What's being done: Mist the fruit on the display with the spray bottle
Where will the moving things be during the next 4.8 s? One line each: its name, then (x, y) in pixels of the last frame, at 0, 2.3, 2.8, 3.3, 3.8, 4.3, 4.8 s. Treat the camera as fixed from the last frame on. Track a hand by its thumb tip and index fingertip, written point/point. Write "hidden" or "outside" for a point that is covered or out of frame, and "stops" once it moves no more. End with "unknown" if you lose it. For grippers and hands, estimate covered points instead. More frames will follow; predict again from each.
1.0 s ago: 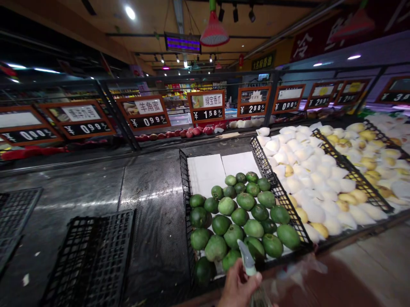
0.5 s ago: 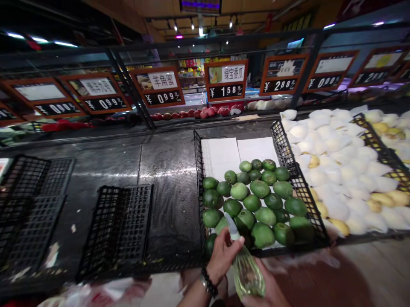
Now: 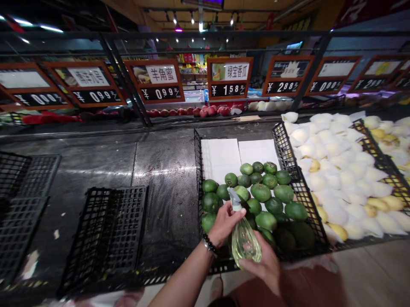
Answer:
clear yellowish spray bottle: (243, 236) outside outside (367, 210) (391, 202) outside outside
left hand: (247, 211)/(242, 211) outside outside/(388, 262) (370, 186)/(357, 188) (393, 180)/(375, 182) outside/(404, 218) outside/(390, 177)

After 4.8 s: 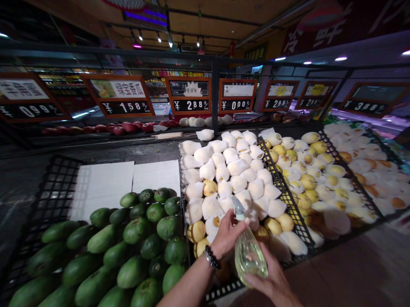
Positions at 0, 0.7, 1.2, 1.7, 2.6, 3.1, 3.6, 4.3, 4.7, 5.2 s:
clear yellowish spray bottle: (248, 249) (264, 226) (278, 295) (291, 250) outside (361, 299) (348, 240) (292, 168) (270, 171) (298, 179)
left hand: (249, 220)/(244, 219) (269, 199)/(258, 207) (278, 260)/(270, 264) (297, 225)/(284, 225) (324, 269)/(309, 272) (365, 269)/(341, 266) (353, 211)/(333, 209) (290, 146)/(284, 156) (259, 149)/(257, 158) (285, 159)/(282, 166)
right hand: (246, 271)/(246, 247) (262, 242)/(262, 227) outside/(272, 288) unknown

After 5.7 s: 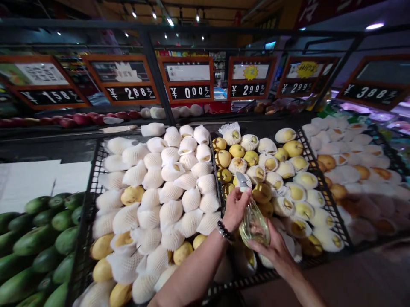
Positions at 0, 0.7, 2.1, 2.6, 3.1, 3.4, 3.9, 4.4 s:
clear yellowish spray bottle: (252, 217) (258, 246) (287, 243) (277, 278) (344, 296) (377, 296) (357, 272) (327, 212)
left hand: (250, 188)/(250, 195) (254, 212)/(251, 217) (291, 212)/(286, 216) (270, 241)/(268, 245) (357, 260)/(338, 261) (392, 264)/(363, 265) (342, 234)/(330, 239) (326, 183)/(315, 190)
right hand: (250, 238)/(252, 218) (260, 268)/(256, 244) (285, 266)/(285, 243) (277, 306)/(272, 275) outside/(334, 295) outside/(365, 295) unknown

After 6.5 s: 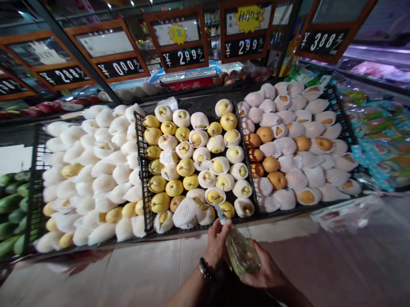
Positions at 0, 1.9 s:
clear yellowish spray bottle: (239, 246) (276, 147)
left hand: (229, 220)/(231, 225) (273, 122)/(270, 132)
right hand: (241, 275)/(239, 248) (278, 161)/(274, 152)

